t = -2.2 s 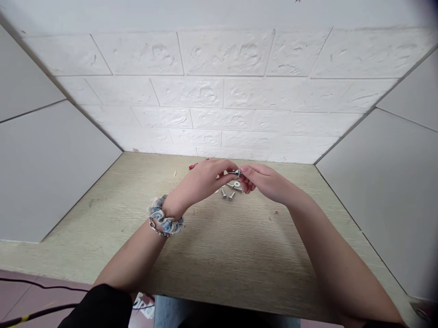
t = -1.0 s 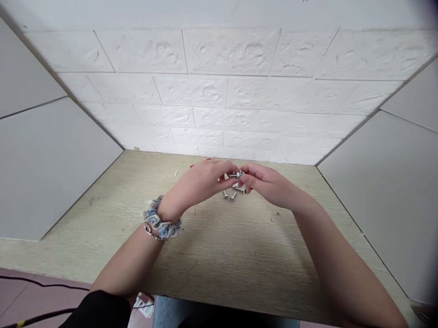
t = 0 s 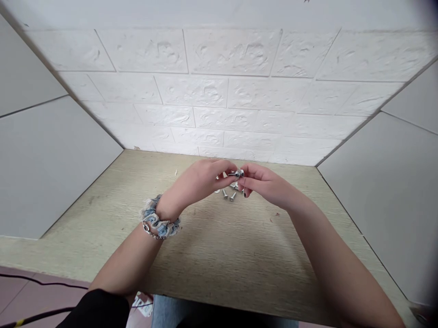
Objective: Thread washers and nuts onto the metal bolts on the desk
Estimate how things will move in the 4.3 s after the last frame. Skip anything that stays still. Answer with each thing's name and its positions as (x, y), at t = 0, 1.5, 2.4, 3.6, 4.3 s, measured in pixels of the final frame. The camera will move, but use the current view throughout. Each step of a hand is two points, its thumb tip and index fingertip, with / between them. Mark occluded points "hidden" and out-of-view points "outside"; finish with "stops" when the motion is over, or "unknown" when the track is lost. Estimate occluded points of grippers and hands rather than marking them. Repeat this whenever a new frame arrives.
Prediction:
right hand: (237, 181)/(234, 181) (240, 169)/(238, 185) (242, 168)/(237, 182) (238, 178)/(235, 180) (243, 163)/(233, 180)

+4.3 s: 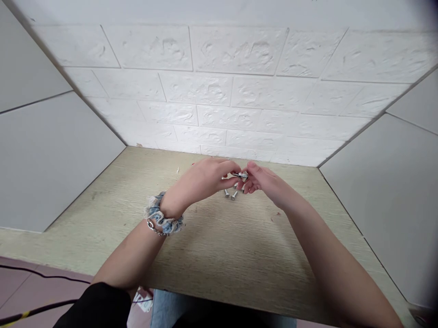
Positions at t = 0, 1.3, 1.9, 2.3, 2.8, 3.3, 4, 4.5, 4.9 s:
right hand: (246, 162)/(235, 178) (244, 166)/(241, 183) (245, 177)/(242, 172) (244, 164)/(238, 182) (244, 179)/(245, 173) (244, 165)/(238, 182) (247, 167)/(239, 174) stops

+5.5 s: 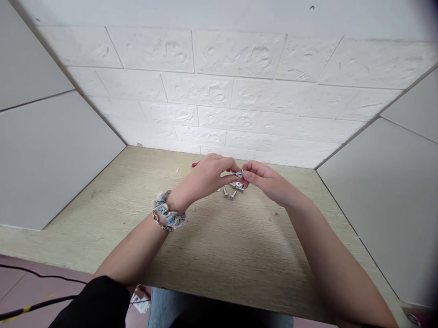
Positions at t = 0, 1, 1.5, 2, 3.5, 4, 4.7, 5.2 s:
right hand: (242, 173)/(243, 178) (241, 172)/(242, 178) (247, 162)/(244, 178) (244, 168)/(244, 185) (242, 174)/(240, 173) (246, 161)/(245, 186) (244, 170)/(239, 175) (242, 176)/(242, 174)

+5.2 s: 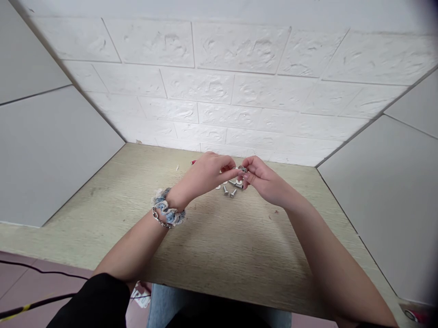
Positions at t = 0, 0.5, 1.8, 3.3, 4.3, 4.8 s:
silver metal bolt: (242, 170) (240, 165) (237, 171) (235, 177) (234, 184) (234, 185)
left hand: (242, 172)/(233, 175) (238, 162)/(233, 174) (240, 163)/(233, 177) (235, 176)/(233, 180) (234, 182)/(231, 189) (235, 187)/(233, 187)
right hand: (243, 173)/(242, 171) (244, 166)/(239, 165) (240, 177)/(243, 171) (237, 176)/(237, 173) (236, 186)/(234, 186) (239, 183)/(235, 191)

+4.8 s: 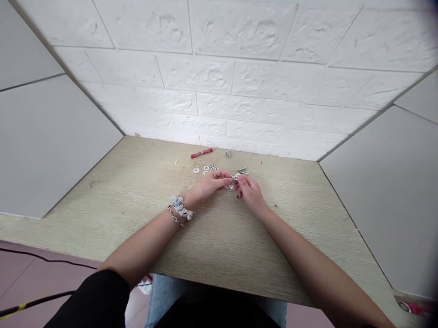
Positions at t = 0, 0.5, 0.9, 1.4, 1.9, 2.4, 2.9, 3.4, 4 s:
left hand: (234, 181)/(232, 181) (234, 183)/(233, 180) (230, 175)/(228, 181) (229, 172)/(228, 186) (231, 180)/(223, 189) (229, 179)/(221, 189) (228, 176)/(224, 188) (231, 176)/(227, 190) (232, 178)/(230, 188)
right hand: (238, 177)/(234, 185) (235, 178)/(235, 188) (236, 180)/(235, 184) (235, 181)/(233, 184) (229, 188)/(226, 185) (230, 187)/(227, 185) (232, 185)/(229, 184) (229, 188)/(226, 182) (230, 185)/(226, 178)

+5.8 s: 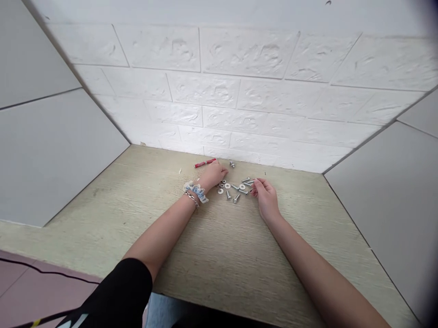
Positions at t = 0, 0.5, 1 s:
left hand: (228, 171)/(227, 175) (219, 169)/(221, 156) (226, 174)/(233, 175)

